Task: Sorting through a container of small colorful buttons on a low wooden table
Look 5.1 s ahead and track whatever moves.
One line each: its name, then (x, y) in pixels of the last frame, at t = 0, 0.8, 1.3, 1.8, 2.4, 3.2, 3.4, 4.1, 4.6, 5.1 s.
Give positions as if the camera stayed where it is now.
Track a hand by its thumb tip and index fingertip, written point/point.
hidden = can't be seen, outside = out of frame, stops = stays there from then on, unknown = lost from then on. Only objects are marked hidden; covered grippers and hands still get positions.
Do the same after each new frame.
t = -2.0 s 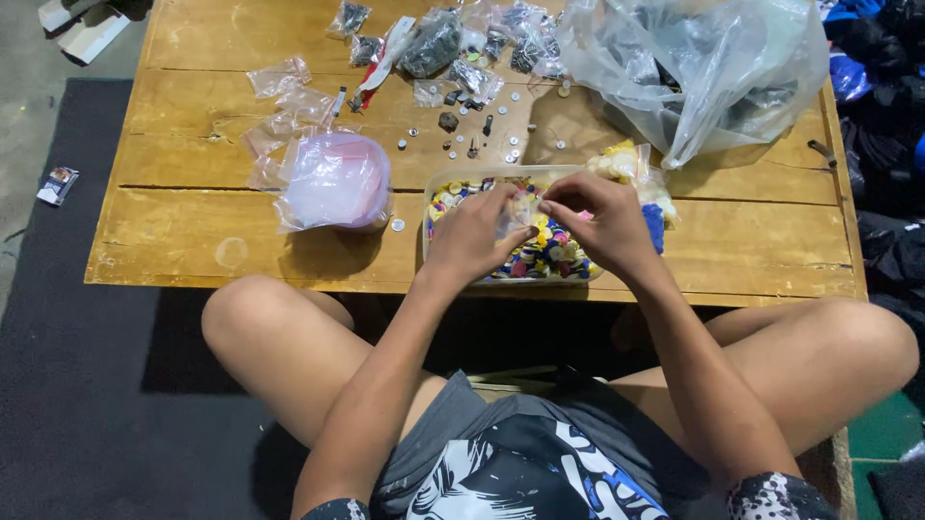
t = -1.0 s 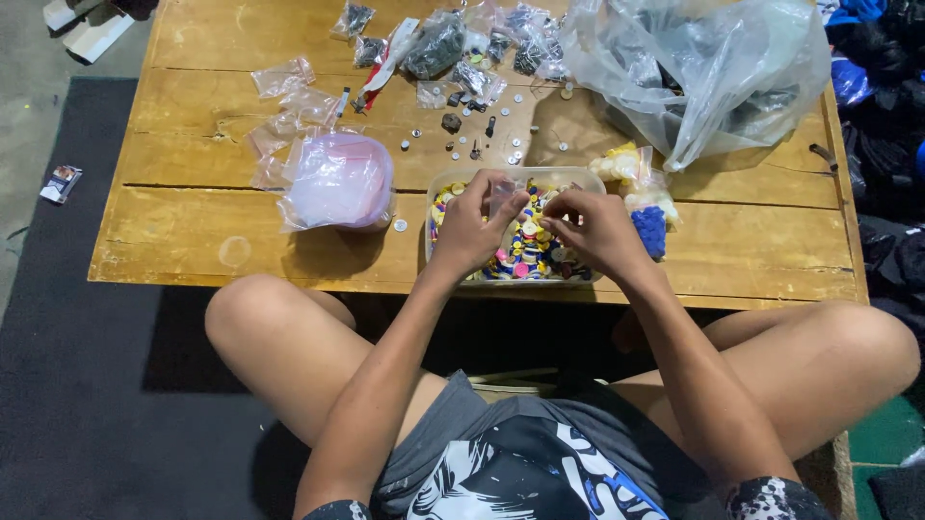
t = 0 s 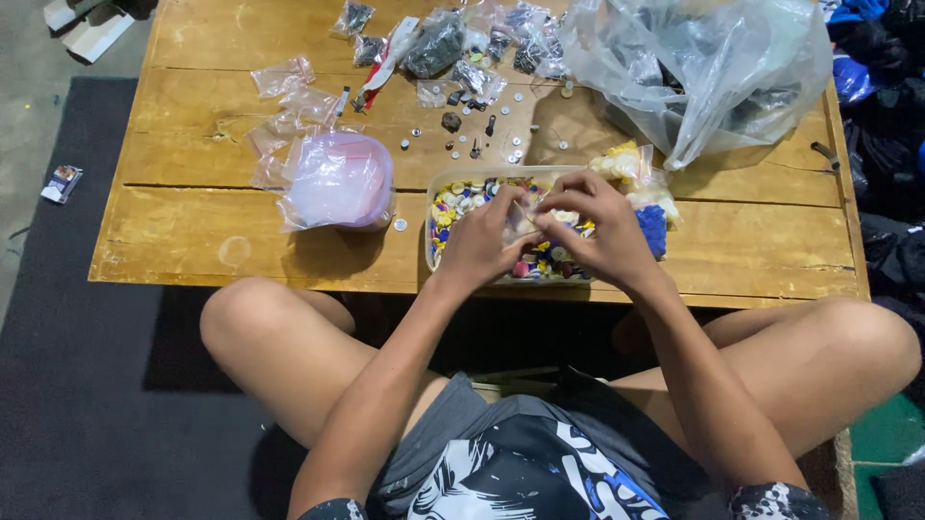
small clear bag of cream buttons: (519, 221) (528, 237) (537, 228) (516, 217) (511, 203) (517, 201) (525, 205) (533, 220) (533, 230) (534, 223)
left hand: (533, 241)/(525, 205) (533, 260)/(541, 232) (533, 241)/(539, 230) (534, 241)/(530, 192) (529, 200)/(526, 192) (536, 211)/(525, 190) (537, 216)/(528, 196) (531, 245)/(537, 207) (522, 252)/(547, 205) (526, 251)/(541, 202)
right hand: (539, 217)/(539, 209) (562, 228)/(556, 226) (566, 218)/(556, 214) (551, 228)/(531, 215) (550, 244)/(539, 232) (549, 229)/(538, 225) (559, 210)/(551, 202) (558, 221)/(546, 216) (548, 236)/(544, 231) (551, 225)/(551, 224)

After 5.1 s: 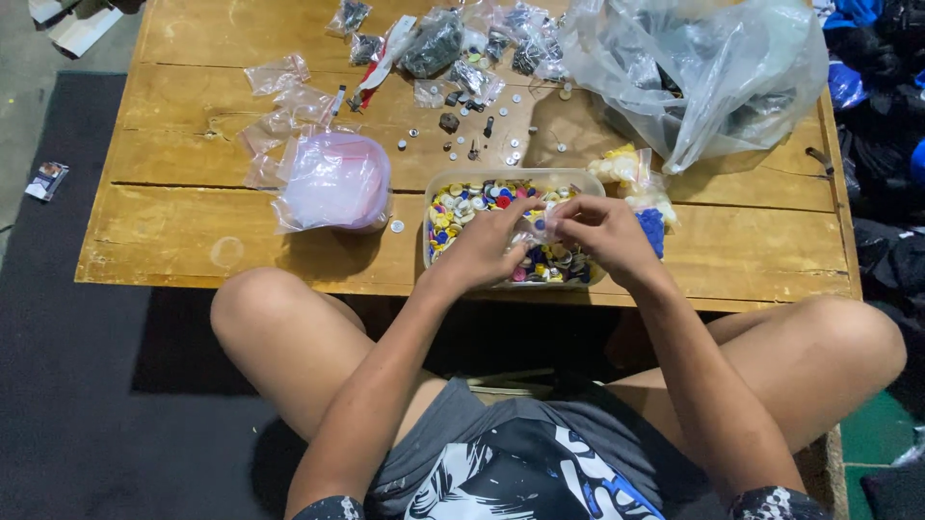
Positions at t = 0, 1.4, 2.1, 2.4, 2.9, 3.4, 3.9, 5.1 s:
small clear bag of cream buttons: (533, 227) (524, 217) (513, 207) (514, 208) (514, 204) (500, 222) (487, 220) (505, 215)
left hand: (525, 255)/(541, 206) (531, 238)/(533, 207) (526, 223)/(524, 192) (531, 229)/(528, 193) (538, 209)/(531, 193) (525, 228)/(519, 208) (507, 218)/(508, 210) (525, 212)/(523, 203)
right hand: (550, 229)/(550, 228) (581, 207)/(578, 200) (662, 315)/(674, 302) (634, 300)/(637, 333) (557, 258)/(556, 237) (573, 220)/(571, 217) (570, 248)/(571, 236) (573, 224)/(563, 211)

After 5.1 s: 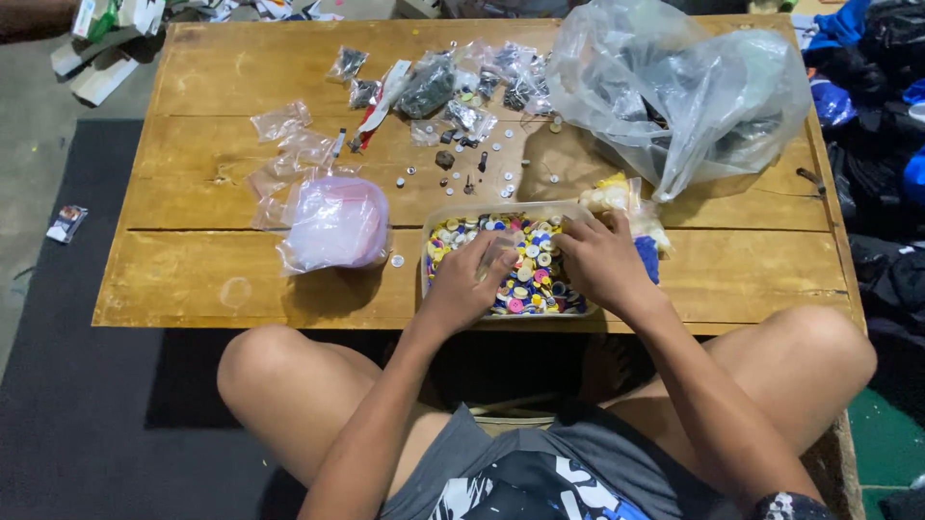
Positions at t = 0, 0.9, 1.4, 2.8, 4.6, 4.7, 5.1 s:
small clear bag of cream buttons: (497, 256) (495, 247) (515, 258) (528, 267) (486, 251) stops
left hand: (516, 253)/(514, 243) (516, 245)/(512, 235) (521, 277)/(520, 249) (536, 285)/(539, 249) (510, 261)/(508, 240) (507, 256)/(504, 242) (513, 249)/(500, 215)
right hand: (568, 256)/(557, 243) (560, 253)/(560, 242) (558, 249)/(555, 240) (552, 255)/(542, 242) (702, 421)/(705, 434) (667, 354)/(670, 314) (555, 245)/(537, 223)

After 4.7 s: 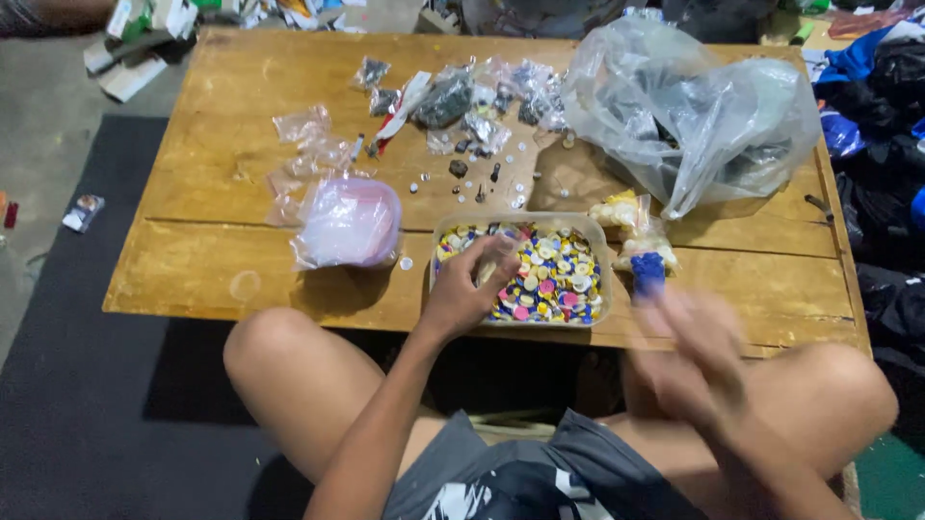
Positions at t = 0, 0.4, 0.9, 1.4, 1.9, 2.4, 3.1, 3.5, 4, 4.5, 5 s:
small clear bag of cream buttons: (496, 257) (501, 254) (498, 253) (505, 251) (508, 251) (515, 256) (513, 252) (503, 247) (484, 236) (479, 235) (467, 222)
left hand: (520, 263)/(516, 250) (526, 258)/(514, 225) (522, 260)/(511, 231) (535, 259)/(522, 228) (539, 263)/(521, 223) (536, 273)/(524, 231) (530, 266)/(525, 232) (530, 252)/(515, 215) (510, 228)/(500, 212) (502, 227)/(493, 212) (488, 213)/(483, 197)
right hand: (672, 372)/(677, 332) (564, 259)/(548, 237) (564, 268)/(556, 256) (573, 255)/(561, 248) (550, 256)/(549, 249) (560, 263)/(556, 252) (561, 250)/(549, 238) (549, 275)/(540, 259) (531, 283)/(520, 268) (543, 277)/(547, 267) (496, 274)/(481, 255)

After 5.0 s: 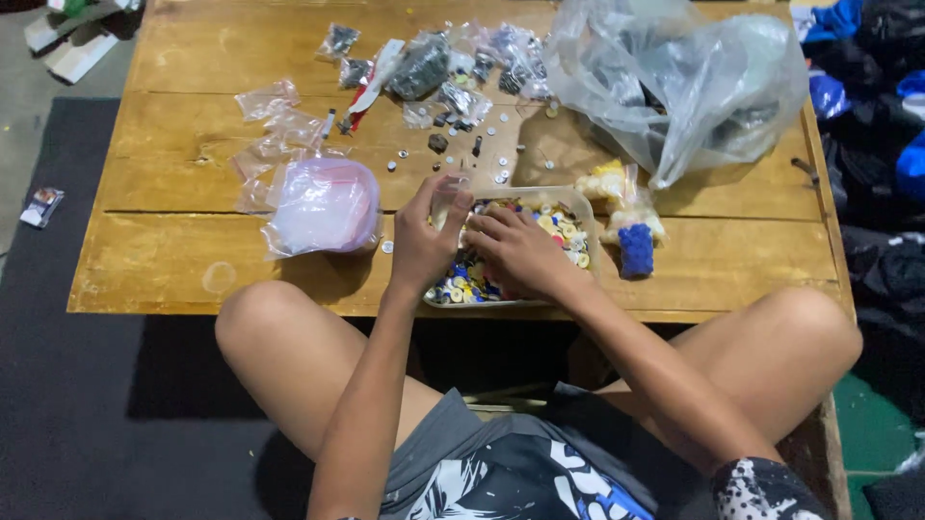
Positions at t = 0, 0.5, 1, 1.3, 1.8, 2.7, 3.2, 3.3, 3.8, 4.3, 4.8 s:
small clear bag of cream buttons: (449, 201) (471, 225) (485, 232) (489, 234) (474, 221) (484, 225) (432, 196) (437, 196) (439, 191) (445, 202) (443, 205)
small white button: hidden hidden hidden hidden hidden hidden hidden hidden hidden (535, 172) (556, 149)
left hand: (470, 191)/(465, 174) (496, 220)/(486, 202) (501, 241)/(494, 219) (504, 248)/(493, 221) (495, 226)/(476, 202) (499, 234)/(492, 218) (462, 192)/(446, 177) (461, 190)/(447, 177) (464, 188)/(450, 176) (474, 196)/(457, 181) (473, 199)/(456, 184)
right hand: (482, 254)/(466, 235) (531, 252)/(519, 239) (537, 243)/(528, 231) (547, 238)/(533, 227) (499, 247)/(496, 240) (526, 210)/(516, 201) (477, 246)/(468, 236) (468, 246)/(462, 234) (471, 239)/(469, 230) (547, 185)/(547, 161) (559, 185)/(559, 153)

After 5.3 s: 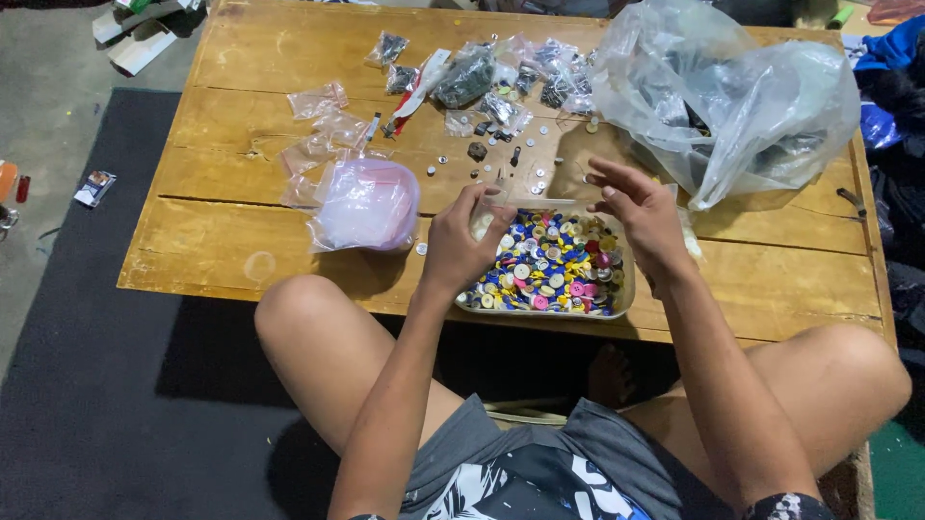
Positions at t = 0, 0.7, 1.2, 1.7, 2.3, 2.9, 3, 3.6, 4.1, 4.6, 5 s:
small clear bag of cream buttons: (486, 215) (484, 223) (512, 233) (514, 234) (536, 246) (538, 245) (540, 245) (544, 254) stops
left hand: (515, 209)/(500, 193) (521, 216)/(500, 193) (541, 240)/(522, 213) (533, 249)/(519, 215) (544, 268)/(535, 229) (549, 273)/(549, 212) (546, 273)/(548, 210) (540, 274)/(550, 249) (556, 264)/(561, 253) stops
right hand: (604, 193)/(594, 165) (513, 269)/(496, 249) (576, 248)/(569, 234) (551, 249)/(544, 236) (566, 235)/(562, 218) (561, 253)/(555, 243) (568, 247)/(563, 238) (570, 254)/(560, 249) (577, 252)/(568, 242) stops

